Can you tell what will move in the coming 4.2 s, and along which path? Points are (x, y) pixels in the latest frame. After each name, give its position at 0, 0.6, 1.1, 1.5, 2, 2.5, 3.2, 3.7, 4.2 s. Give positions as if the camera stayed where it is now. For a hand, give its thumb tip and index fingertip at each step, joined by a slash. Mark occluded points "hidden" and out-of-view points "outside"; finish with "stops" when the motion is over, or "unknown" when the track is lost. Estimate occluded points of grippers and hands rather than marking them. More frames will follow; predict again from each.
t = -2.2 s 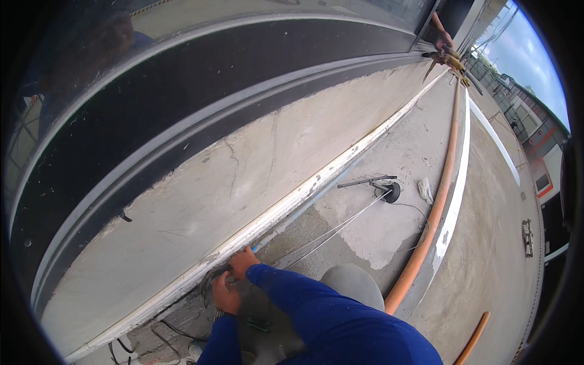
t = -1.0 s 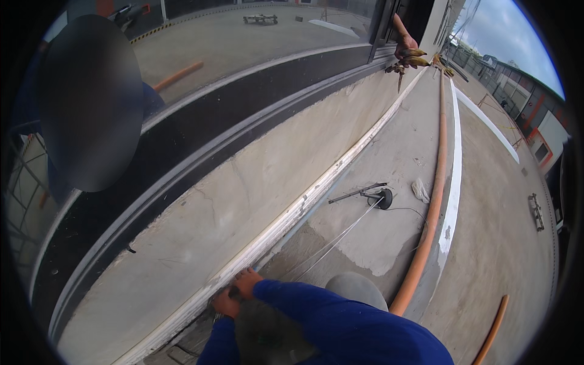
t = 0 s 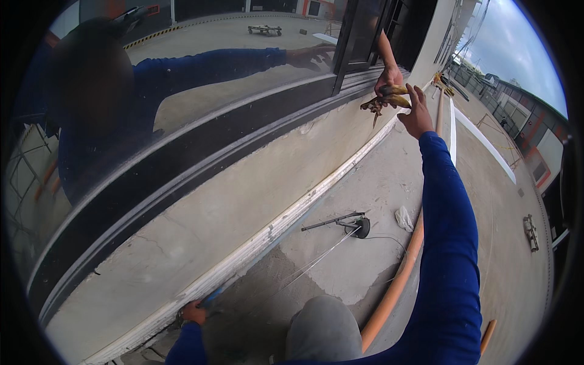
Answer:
bunch of ripe bananas: (391, 97) (396, 104) (404, 118) (329, 222) (312, 247) (309, 250) (303, 248) (301, 249) (295, 253)
right hand: (403, 115)/(409, 84) (403, 104)/(405, 92) (424, 123)/(423, 114) (343, 223)/(346, 212) (316, 253)/(324, 246) (312, 260)/(322, 251) (306, 257)/(316, 253) (304, 258)/(315, 255) (269, 265)/(270, 258)

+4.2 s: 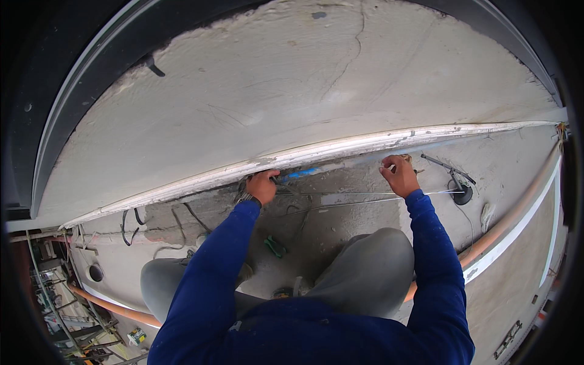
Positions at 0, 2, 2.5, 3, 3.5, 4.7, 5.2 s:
black rubber strip: (279, 182) (291, 188) (299, 191) (299, 190) (292, 191) (275, 187) (274, 187)
left hand: (269, 183)/(277, 173) (290, 192)/(290, 189) (289, 187)/(284, 174) (296, 188)/(299, 186) (292, 198)/(296, 201) (266, 181)/(270, 193) (264, 183)/(268, 194)
right hand: (382, 171)/(386, 165) (285, 176)/(299, 175) (290, 173)/(301, 170) (285, 174)/(300, 174) (288, 181)/(298, 179) (292, 184)/(291, 176) (287, 184)/(289, 176)

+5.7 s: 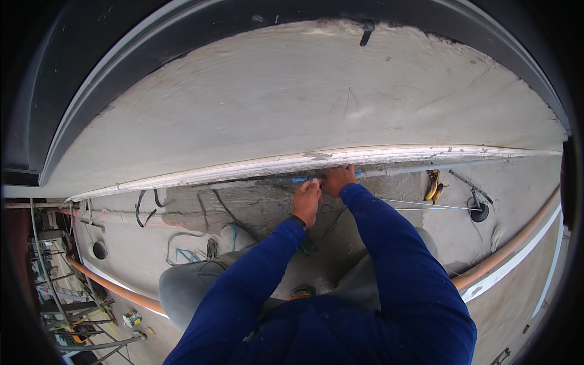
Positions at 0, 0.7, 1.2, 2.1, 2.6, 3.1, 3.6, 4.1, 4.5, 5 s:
brown paper bag: hidden hidden hidden hidden hidden hidden (545, 177) (456, 189) (460, 187) (460, 186)
left hand: (315, 179)/(318, 190) (308, 177)/(312, 191) (316, 179)/(317, 193) (313, 171)/(311, 183) (313, 167)/(312, 179) (307, 166)/(305, 178) (312, 167)/(310, 180) (309, 172)/(309, 185) (312, 173)/(312, 187) (307, 170)/(311, 180)
right hand: (322, 181)/(327, 176) (320, 180)/(327, 176) (318, 181)/(325, 178) (347, 193)/(347, 184) unknown

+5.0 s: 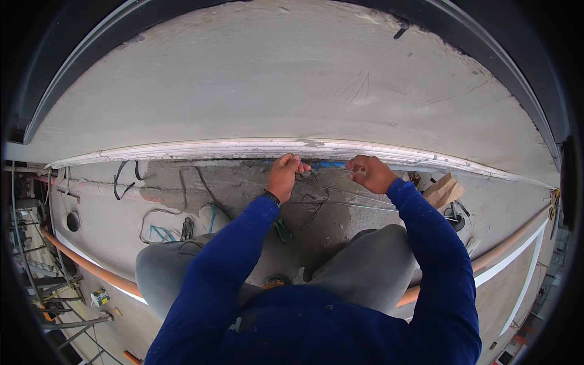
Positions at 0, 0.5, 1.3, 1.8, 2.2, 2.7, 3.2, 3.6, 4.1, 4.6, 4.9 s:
black rubber strip: (313, 173) (306, 169) (304, 169) (299, 165) (285, 166) (295, 161) (312, 164) (311, 166) (312, 174) (317, 173) (317, 174)
left hand: (296, 156)/(299, 167) (292, 152)/(296, 163) (287, 151)/(290, 163) (281, 151)/(285, 159) (267, 161)/(269, 173) (268, 172)/(262, 166) (301, 179)/(308, 159) (306, 173)/(308, 165) (311, 184)/(311, 177) (313, 176)/(306, 172) (313, 176)/(312, 172)
right hand: (352, 177)/(350, 167) (313, 176)/(316, 162) (312, 174)/(316, 165) (304, 171)/(315, 164) (304, 167)/(316, 163) (306, 166)/(317, 165) (309, 165)/(317, 167) (308, 168)/(313, 163) stops

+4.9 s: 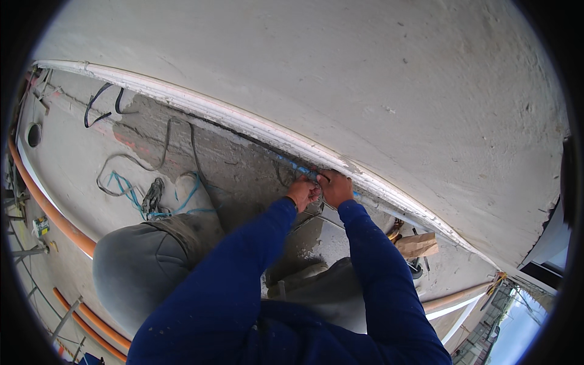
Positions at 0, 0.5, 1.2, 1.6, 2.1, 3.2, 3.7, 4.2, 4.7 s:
black rubber strip: (320, 185) (319, 186) (320, 187) (318, 189) (311, 180) (319, 183) (321, 185) (329, 175) (315, 175)
left hand: (314, 184)/(313, 179) (312, 190)/(314, 185) (311, 183)/(309, 179) (313, 196)/(310, 195) (307, 183)/(303, 181) (314, 171)/(311, 182) (317, 173)/(313, 184) (323, 172)/(324, 182) (316, 176)/(311, 172)

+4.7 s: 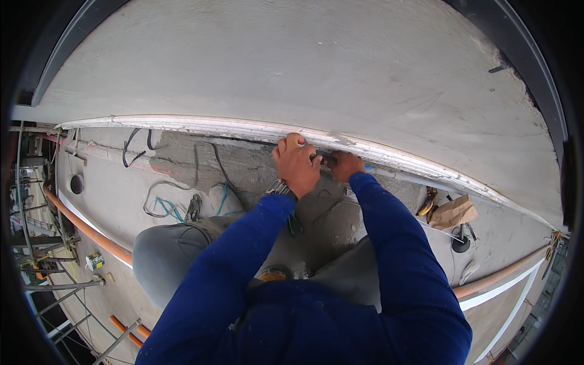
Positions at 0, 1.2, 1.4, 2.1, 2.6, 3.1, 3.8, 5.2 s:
black rubber strip: (323, 160) (330, 165) (333, 169) (335, 170) (335, 163) (329, 164) (335, 170) (327, 163)
left hand: (318, 159)/(312, 157) (322, 172)/(323, 161) (338, 197)/(344, 188) (324, 174)/(326, 170) (326, 166)/(325, 165) (321, 170)/(320, 164) (334, 171)/(324, 164) (320, 153)/(320, 163)

